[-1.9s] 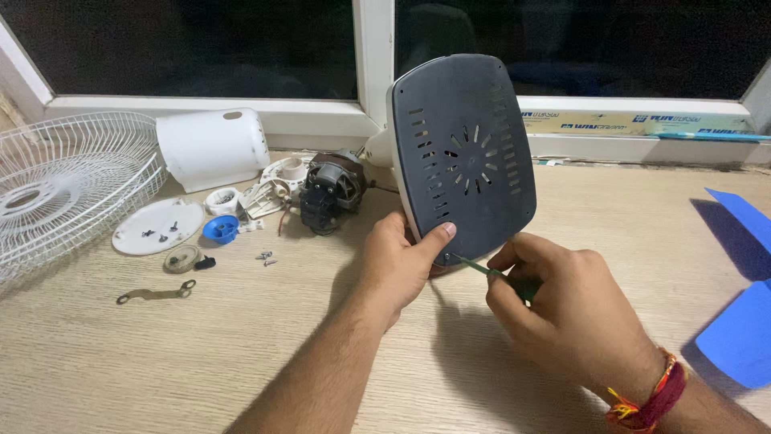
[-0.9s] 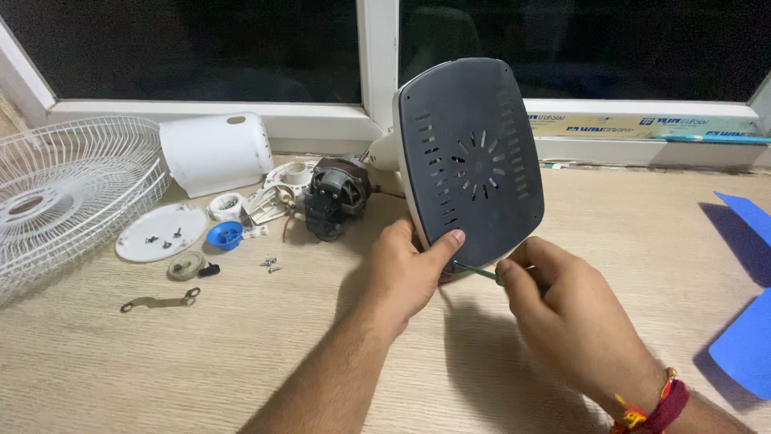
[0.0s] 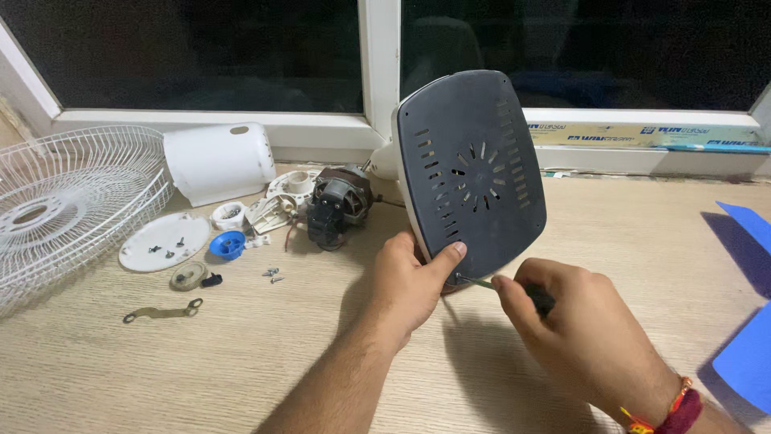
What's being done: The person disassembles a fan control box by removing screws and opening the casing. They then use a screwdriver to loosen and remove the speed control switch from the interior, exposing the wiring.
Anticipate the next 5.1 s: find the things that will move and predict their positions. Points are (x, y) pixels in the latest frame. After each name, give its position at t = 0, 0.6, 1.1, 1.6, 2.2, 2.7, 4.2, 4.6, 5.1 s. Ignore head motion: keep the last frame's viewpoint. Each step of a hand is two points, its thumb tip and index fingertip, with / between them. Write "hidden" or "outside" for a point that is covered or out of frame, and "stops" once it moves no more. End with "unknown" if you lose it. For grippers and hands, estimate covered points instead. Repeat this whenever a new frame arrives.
green-handled screwdriver: (518, 291) (514, 292) (511, 298) (518, 296) (521, 285) (516, 290) (547, 274) (539, 275) (589, 273)
right hand: (501, 288)/(515, 308) (507, 288)/(520, 315) (474, 298)/(493, 293) (493, 298)/(499, 298) (509, 289)/(519, 261) (495, 296)/(507, 277) (537, 280)/(534, 275) (512, 279)/(511, 263) (470, 282)/(474, 269)

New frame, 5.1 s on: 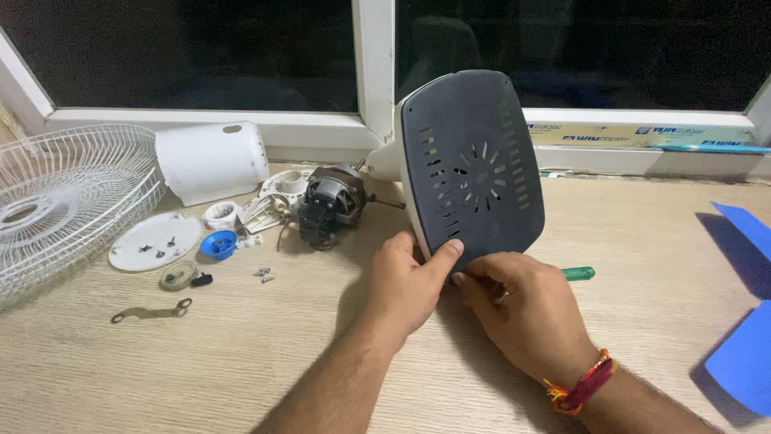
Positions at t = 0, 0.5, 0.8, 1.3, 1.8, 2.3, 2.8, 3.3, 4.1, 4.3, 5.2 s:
green-handled screwdriver: (573, 274) (573, 274) (573, 274) (573, 274) (573, 274) (573, 274) (573, 274) (573, 274) (549, 282) (559, 272) (641, 282)
dark grey vented cover plate: (475, 175) (476, 178) (475, 179) (475, 179) (475, 179) (475, 179) (475, 179) (475, 179) (478, 183) (477, 179) (480, 192)
white fan base housing: (406, 177) (406, 180) (404, 181) (396, 177) (396, 177) (396, 177) (396, 177) (396, 177) (406, 180) (404, 175) (404, 193)
small metal screw: (459, 276) (469, 265) (475, 265) (492, 255) (494, 262) (407, 263) (336, 264) (276, 265) stops
left hand: (454, 246)/(446, 252) (459, 246)/(451, 249) (461, 244)/(441, 244) (478, 244)/(478, 234) (490, 263)/(484, 270) (330, 278)/(327, 284) (267, 269)/(268, 265) (262, 256)/(267, 245) (449, 265)/(411, 247) (468, 241)/(442, 230) (450, 241)/(425, 243)
right hand: (463, 284)/(467, 270) (476, 275)/(472, 258) (484, 267)/(483, 262) (496, 262)/(486, 268) (507, 261)/(486, 279) (486, 266)/(481, 280) (487, 265)/(484, 276) (494, 264)/(492, 277) (524, 300)/(535, 287) (574, 280)/(561, 278) (530, 250)/(556, 213)

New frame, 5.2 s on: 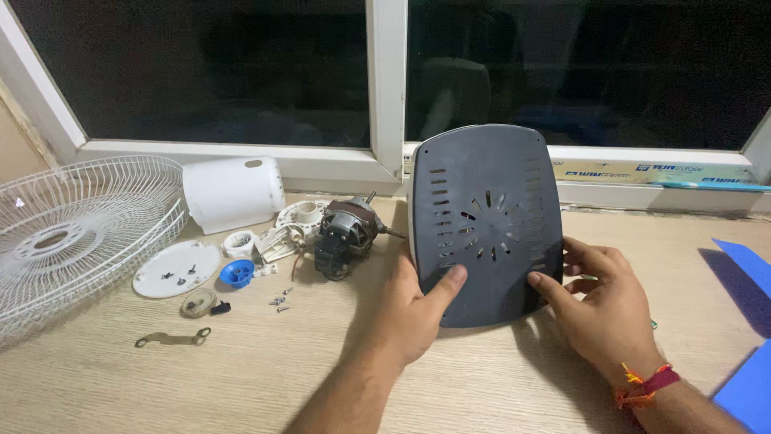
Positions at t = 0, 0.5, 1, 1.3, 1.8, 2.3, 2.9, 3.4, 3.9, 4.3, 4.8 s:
green-handled screwdriver: (653, 323) (653, 323) (587, 292) (513, 269) (489, 323) (467, 318) (470, 313) (477, 313) (493, 312) (613, 269) hidden
dark grey vented cover plate: (487, 225) (489, 226) (485, 227) (482, 225) (486, 227) (487, 224) (492, 223) (511, 224) (485, 227) (487, 226) (506, 224)
white fan base housing: (414, 225) (415, 219) (410, 219) (407, 219) (413, 220) (415, 221) (421, 217) (433, 198) (411, 214) stops
left hand: (458, 273)/(433, 273) (414, 246)/(440, 244) (406, 240)/(427, 241) (406, 240)/(432, 239) (408, 241)/(433, 238) (405, 237)/(445, 244) (409, 239)/(433, 245) (417, 242)/(428, 217) (442, 251)/(428, 251) (431, 250)/(430, 250) (439, 255)/(450, 246)
right hand: (536, 282)/(561, 247) (516, 291)/(557, 236) (592, 293)/(581, 278) (525, 296)/(527, 279) (482, 332)/(468, 301) (467, 317)/(462, 317) (472, 313)/(457, 320) (478, 316)/(459, 320) (500, 327)/(492, 333) (606, 281)/(616, 242) (547, 263)/(553, 241)

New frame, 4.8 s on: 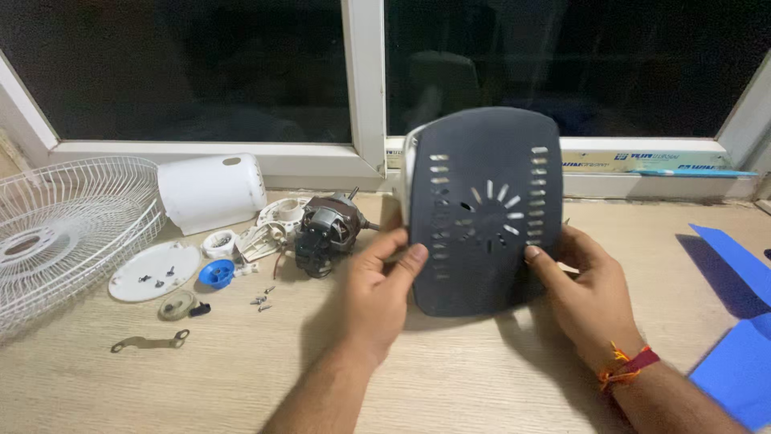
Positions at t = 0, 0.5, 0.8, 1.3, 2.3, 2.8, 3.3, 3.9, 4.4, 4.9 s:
green-handled screwdriver: hidden hidden hidden hidden (558, 243) (558, 243) (552, 251) (546, 261) (573, 241) (572, 264)
dark grey vented cover plate: (487, 213) (531, 226) (540, 222) (624, 192) (623, 224) (647, 245) stops
white fan base housing: (407, 181) (407, 181) (407, 181) (492, 214) (464, 219) stops
left hand: (422, 248)/(434, 238) (461, 261)/(442, 221) (424, 236)/(431, 232) (466, 285)/(452, 259) (390, 250)/(409, 241) (390, 250)/(410, 242) (390, 254)/(408, 244) (398, 254)/(414, 243) (435, 269)/(413, 246) (437, 270)/(412, 240)
right hand: (531, 252)/(537, 230) (579, 239)/(579, 232) (609, 231)/(594, 222) (698, 227)/(679, 221) (636, 263)/(648, 243) (529, 279)/(528, 245) (535, 285)/(537, 251) (545, 277)/(552, 268) (589, 230)/(588, 232) (549, 266)/(546, 257)

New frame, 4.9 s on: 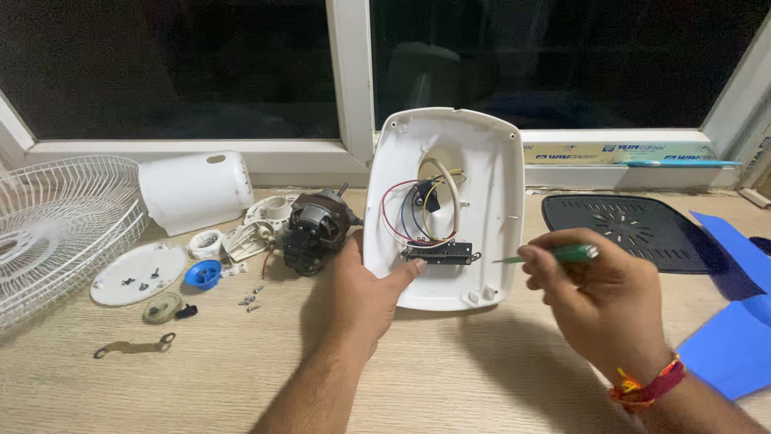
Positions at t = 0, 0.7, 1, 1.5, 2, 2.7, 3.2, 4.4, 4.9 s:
green-handled screwdriver: (554, 254) (529, 272) (529, 268) (529, 270) (526, 276) (525, 270) (527, 260) (522, 256) (513, 256)
right hand: (531, 257)/(528, 248) (508, 277)/(512, 265) (512, 271)/(513, 264) (508, 271)/(511, 263) (507, 279)/(504, 272) (508, 270)/(514, 263) (517, 260)/(531, 242) (507, 261)/(514, 233) (511, 267)/(508, 240)

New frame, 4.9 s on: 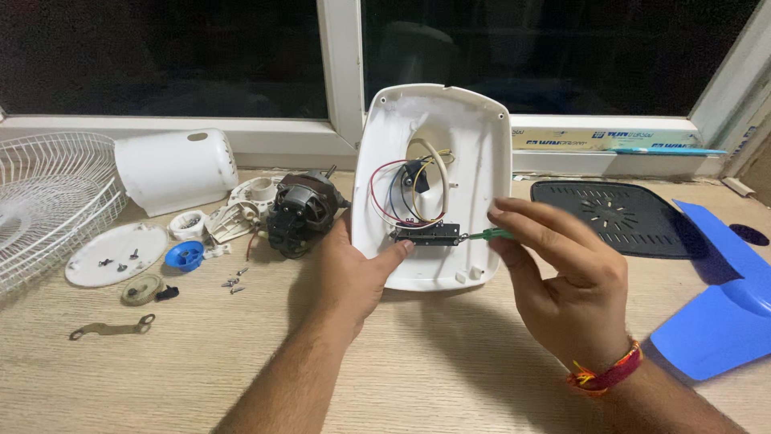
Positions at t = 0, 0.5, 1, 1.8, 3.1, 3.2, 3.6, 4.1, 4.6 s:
green-handled screwdriver: (500, 234) (511, 230) (506, 227) (511, 229) (543, 248) (537, 242) (527, 240) (522, 240) (520, 240)
right hand: (497, 244)/(495, 217) (507, 237)/(525, 223) (507, 233)/(508, 212) (512, 232)/(516, 192) (526, 251)/(531, 244) (529, 243)/(528, 234) (520, 238)/(520, 231) (516, 243)/(516, 231) (506, 249)/(514, 214)

